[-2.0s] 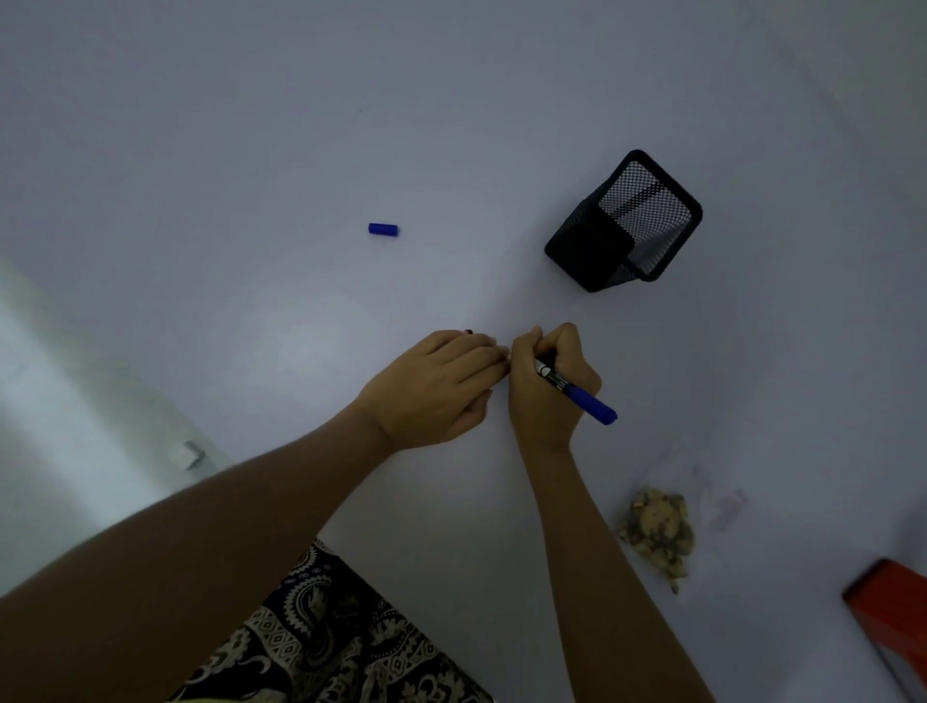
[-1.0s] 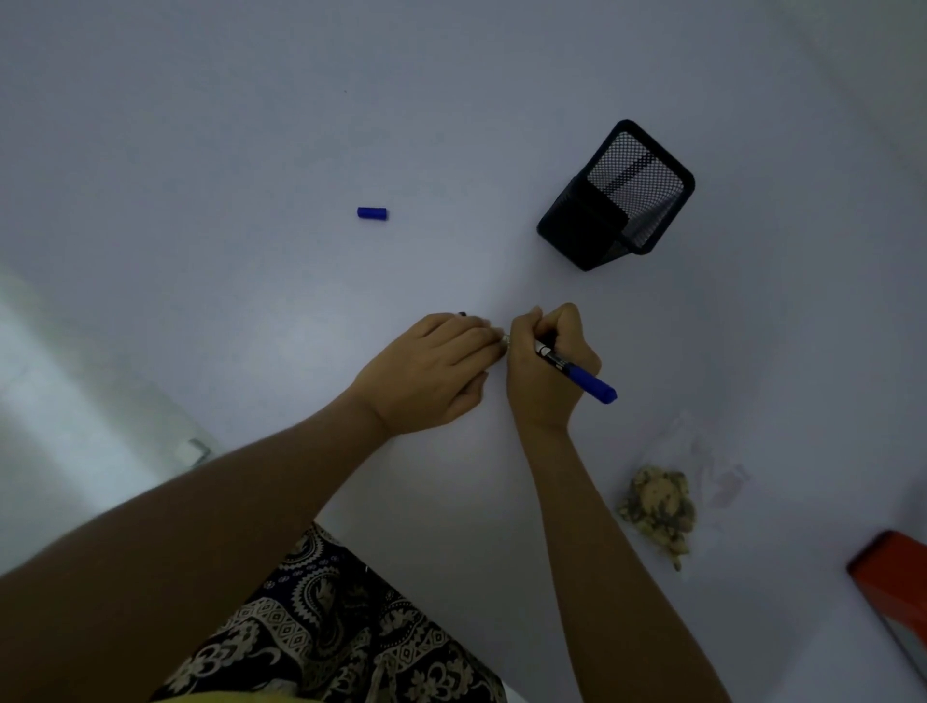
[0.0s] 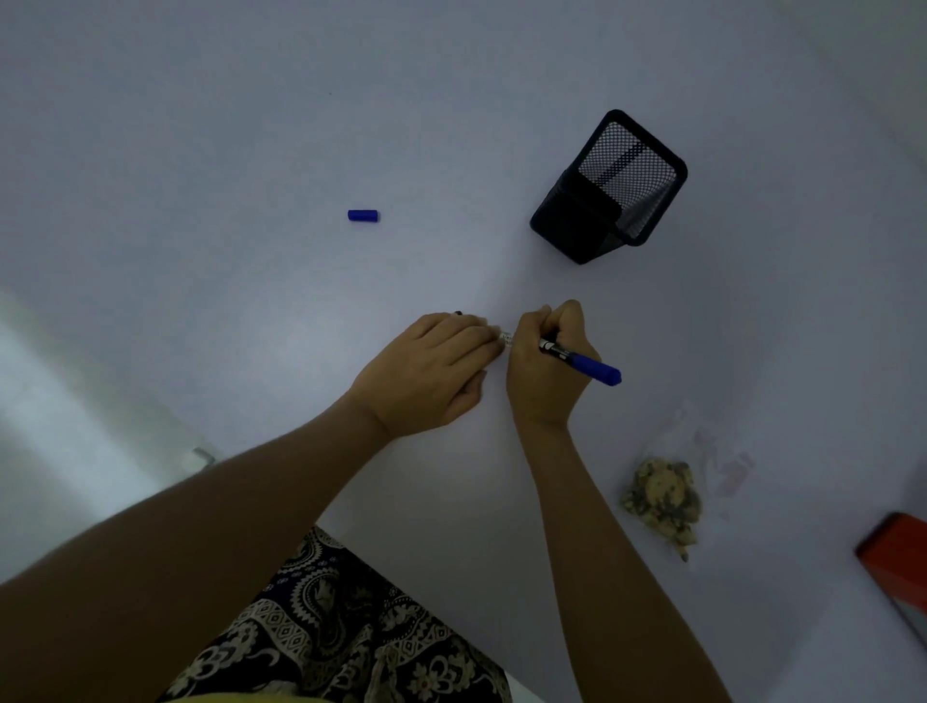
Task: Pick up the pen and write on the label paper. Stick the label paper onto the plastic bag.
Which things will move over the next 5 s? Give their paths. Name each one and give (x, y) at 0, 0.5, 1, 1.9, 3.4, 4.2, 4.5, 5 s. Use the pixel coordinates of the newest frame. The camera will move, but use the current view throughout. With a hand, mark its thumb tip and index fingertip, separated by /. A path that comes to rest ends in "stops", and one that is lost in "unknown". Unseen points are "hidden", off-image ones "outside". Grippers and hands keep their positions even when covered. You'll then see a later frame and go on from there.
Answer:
blue marker pen: (569, 358) (572, 357) (569, 358) (586, 339) (663, 427) (700, 339) (892, 305) hidden
small blue pen cap: (364, 216) (364, 216) (364, 216) (364, 216) (364, 216) (455, 176) (535, 105) hidden
left hand: (483, 367)/(495, 340) (482, 365)/(494, 339) (480, 365)/(493, 339) (485, 365)/(497, 339) (485, 351)/(502, 338) (446, 155)/(458, 126) (503, 63)/(556, 77) unknown
right hand: (542, 308)/(541, 337) (527, 308)/(533, 339) (524, 308)/(529, 337) (540, 312)/(552, 334) (585, 370)/(607, 391) (593, 268)/(590, 264) (696, 147)/(660, 78) unknown

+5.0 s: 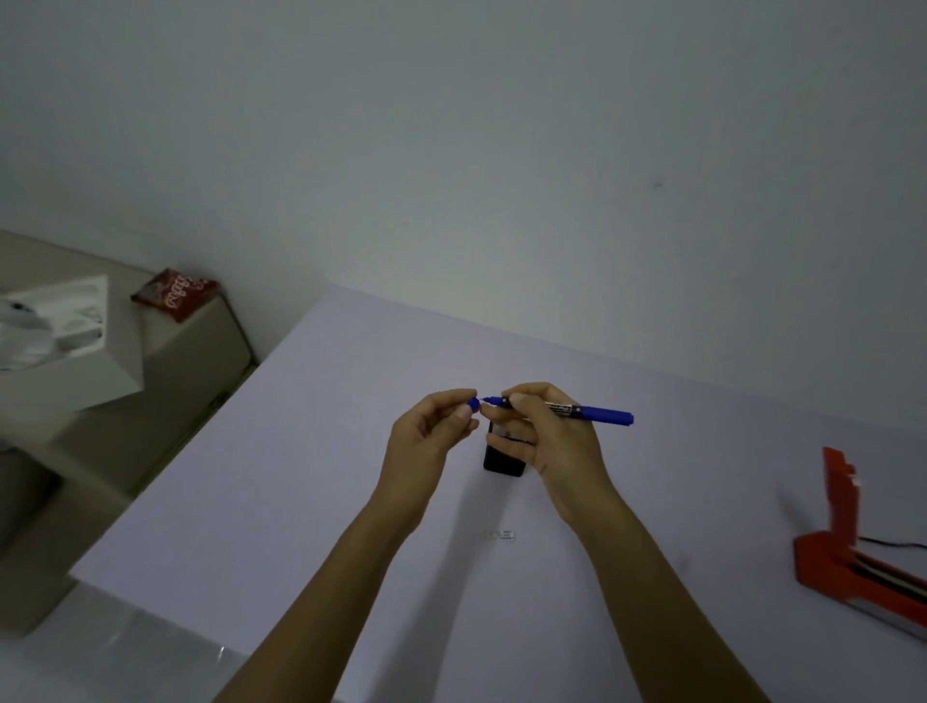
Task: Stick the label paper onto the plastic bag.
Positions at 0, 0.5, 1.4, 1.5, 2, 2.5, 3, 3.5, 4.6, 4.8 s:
blue marker pen: (559, 410) (556, 400) (534, 431) (533, 429) (520, 442) stops
small blue pen cap: (474, 404) (486, 402) (511, 447) (513, 442) hidden hidden hidden hidden hidden hidden
small white label sticker: (501, 535) (501, 535) (501, 535) (501, 535) (504, 537) (500, 536) (507, 471) (498, 303) (485, 309) (488, 308)
left hand: (464, 410)/(475, 392) (475, 400)/(483, 386) (481, 516)/(476, 508) (492, 527)/(485, 516) (497, 539)/(494, 525) (497, 537)/(493, 524) (503, 472)/(502, 477) (509, 302)/(501, 284) (486, 309)/(486, 293) (489, 313)/(484, 293)
right hand: (512, 401)/(505, 398) (508, 394)/(501, 397) (532, 429)/(531, 438) (528, 431)/(531, 435) (537, 469)/(541, 475) (512, 537)/(515, 538) (516, 474)/(518, 465) (515, 306)/(513, 308) (500, 303)/(486, 304) (500, 305)/(487, 305)

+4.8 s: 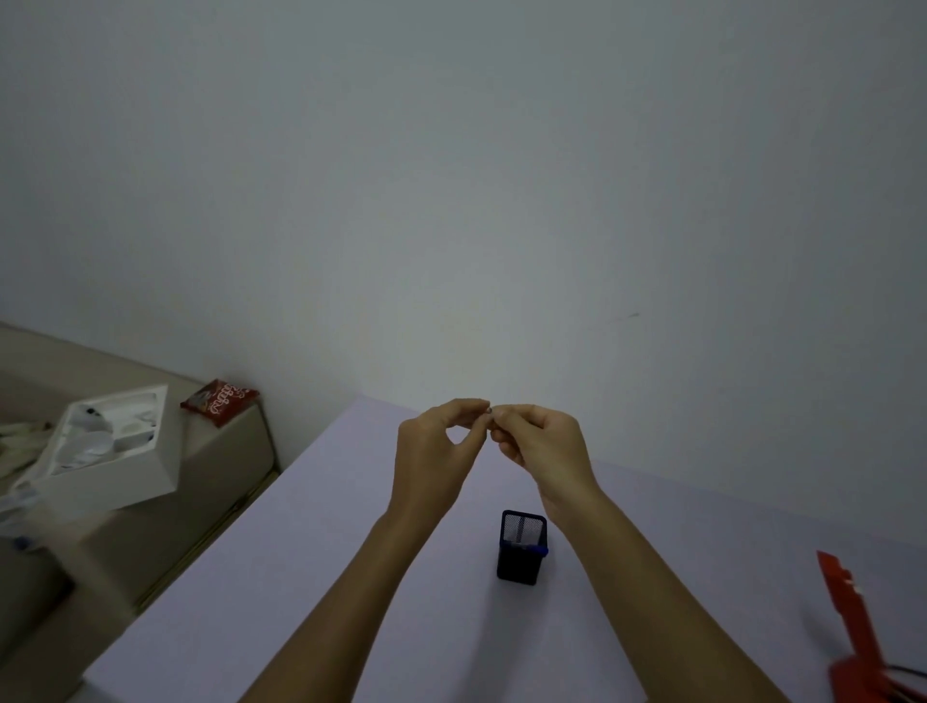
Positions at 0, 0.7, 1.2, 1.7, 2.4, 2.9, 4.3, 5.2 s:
small white label sticker: (490, 413) (454, 420) (441, 505) (518, 537) (689, 647) (684, 674) (693, 689) (687, 693)
white label backing strip: hidden (489, 477) (486, 657) stops
left hand: (490, 417)/(486, 401) (442, 419)/(444, 414) (427, 510)/(428, 505) (512, 535)/(519, 531) (675, 642)/(670, 611) (668, 664)/(667, 666) (682, 682)/(665, 664) (671, 685)/(657, 665)
right hand: (499, 410)/(489, 411) (506, 483)/(498, 491) (507, 661)/(504, 672) (524, 544)/(519, 527) (701, 653)/(703, 639) (693, 681)/(699, 673) (705, 683)/(720, 682) (701, 699)/(714, 690)

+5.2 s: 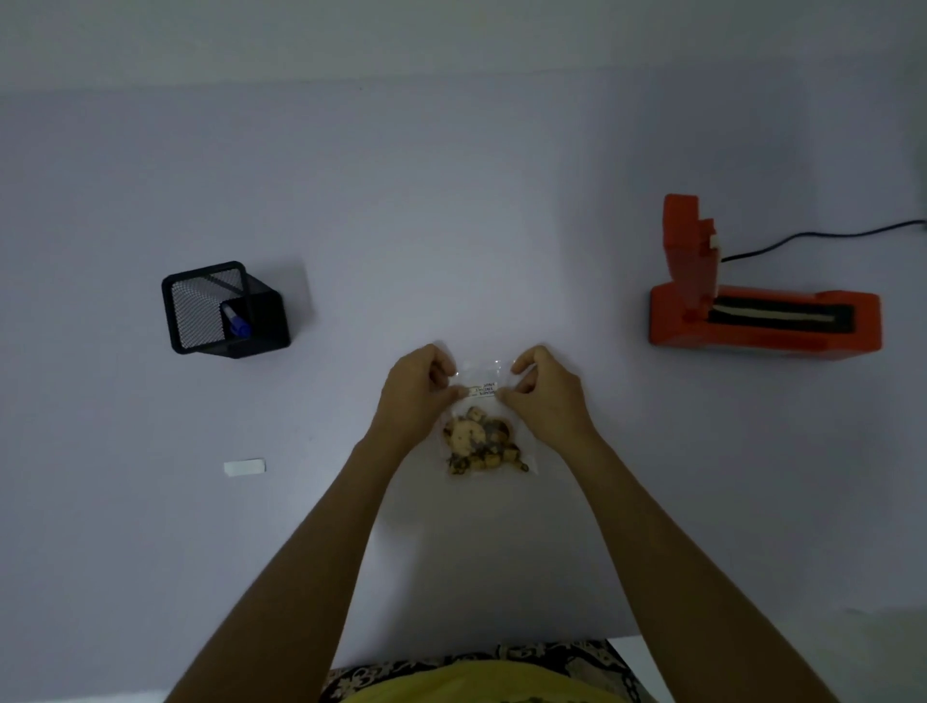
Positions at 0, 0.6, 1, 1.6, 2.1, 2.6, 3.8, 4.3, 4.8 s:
small white label sticker: (484, 391) (485, 390) (489, 388) (473, 362) (421, 246) stops
clear plastic bag of snacks: (485, 429) (485, 429) (485, 429) (473, 401) (421, 282) (430, 276) stops
red heat sealer: (763, 317) (763, 317) (763, 317) (763, 317) (763, 317) (763, 317) (788, 311) (748, 291) (675, 215)
left hand: (465, 392)/(449, 377) (465, 388)/(447, 369) (432, 391)/(418, 421) (429, 399)/(427, 396) (382, 289)/(372, 276) (419, 292)/(406, 281) (758, 293)/(748, 275) (724, 272)/(684, 259) (643, 194)/(601, 189)
right hand: (499, 390)/(514, 374) (506, 394)/(519, 372) (534, 406)/(549, 410) (518, 399)/(520, 394) (460, 278)/(463, 274) (533, 341)/(539, 336) (867, 351)/(870, 311) (841, 322)/(846, 281) (770, 236)/(770, 198)

